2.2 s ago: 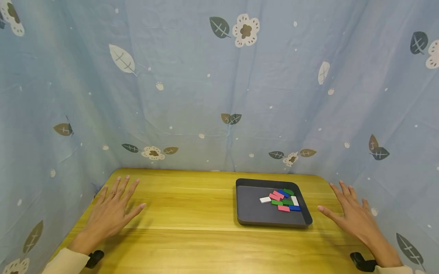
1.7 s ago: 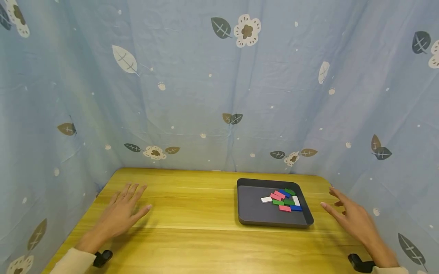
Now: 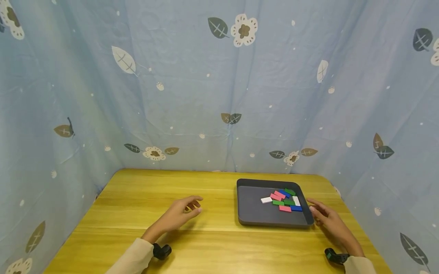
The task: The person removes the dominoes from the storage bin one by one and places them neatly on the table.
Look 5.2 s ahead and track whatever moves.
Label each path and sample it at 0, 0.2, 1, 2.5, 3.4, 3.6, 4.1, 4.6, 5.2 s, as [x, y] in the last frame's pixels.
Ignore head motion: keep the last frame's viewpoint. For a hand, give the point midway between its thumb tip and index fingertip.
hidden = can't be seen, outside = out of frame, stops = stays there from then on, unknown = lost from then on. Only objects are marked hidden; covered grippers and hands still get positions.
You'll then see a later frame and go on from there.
white domino: [266, 199] [266, 199] [266, 199] [266, 199] [269, 201] [269, 202] [268, 202] [267, 199] [256, 190]
left hand: [201, 204] [206, 203] [222, 200] [267, 192] [267, 202] [266, 203] [267, 204] [266, 201] [255, 192]

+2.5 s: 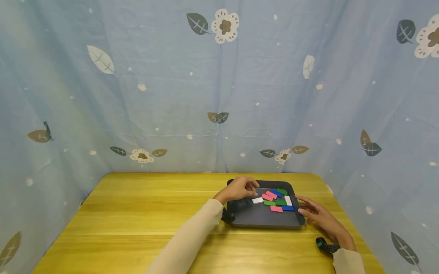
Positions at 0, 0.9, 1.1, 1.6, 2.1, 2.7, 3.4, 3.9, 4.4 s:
white domino: [257, 200] [259, 201] [259, 202] [259, 202] [257, 200] [246, 191] [216, 189] [195, 187] [173, 188]
left hand: [256, 192] [257, 202] [257, 203] [257, 205] [256, 202] [244, 193] [214, 191] [193, 189] [172, 190]

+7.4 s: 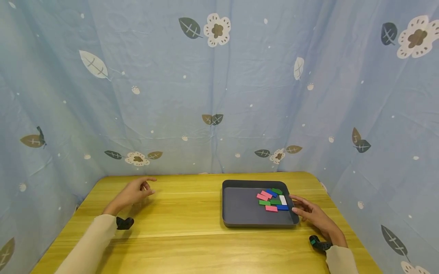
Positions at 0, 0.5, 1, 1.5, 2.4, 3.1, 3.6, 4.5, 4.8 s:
left hand: [154, 186] [183, 179] [213, 177] [241, 181] [263, 193] [262, 200] [260, 205] [259, 203] [258, 200]

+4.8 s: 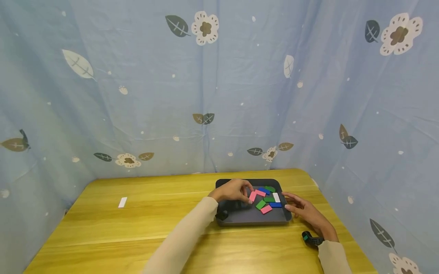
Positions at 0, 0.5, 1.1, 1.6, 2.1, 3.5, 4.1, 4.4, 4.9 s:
pink domino: [252, 196] [245, 190] [228, 187] [208, 184] [191, 184] [150, 195] [141, 199] [139, 200] [136, 204]
left hand: [250, 198] [243, 192] [225, 188] [206, 186] [188, 185] [147, 195] [140, 199] [138, 201] [135, 204]

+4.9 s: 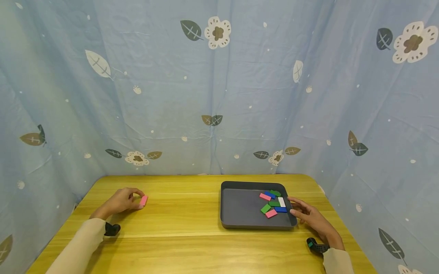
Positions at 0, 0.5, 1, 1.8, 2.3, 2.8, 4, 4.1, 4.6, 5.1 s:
left hand: [142, 202] [142, 200] [160, 190] [207, 181] [233, 183] [255, 190] [262, 208] stops

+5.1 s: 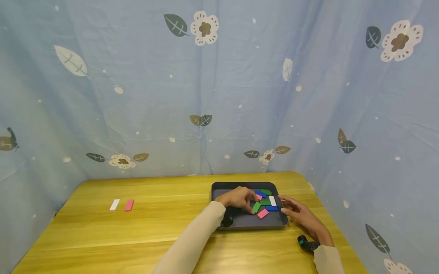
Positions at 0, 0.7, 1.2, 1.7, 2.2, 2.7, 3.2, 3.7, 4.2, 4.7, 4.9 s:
green domino: [256, 207] [247, 193] [226, 187] [208, 186] [187, 188] [170, 190] [161, 193] [152, 197] [145, 202] stops
left hand: [254, 209] [245, 194] [225, 189] [207, 188] [184, 189] [168, 192] [157, 193] [150, 197] [143, 204] [141, 204] [145, 199]

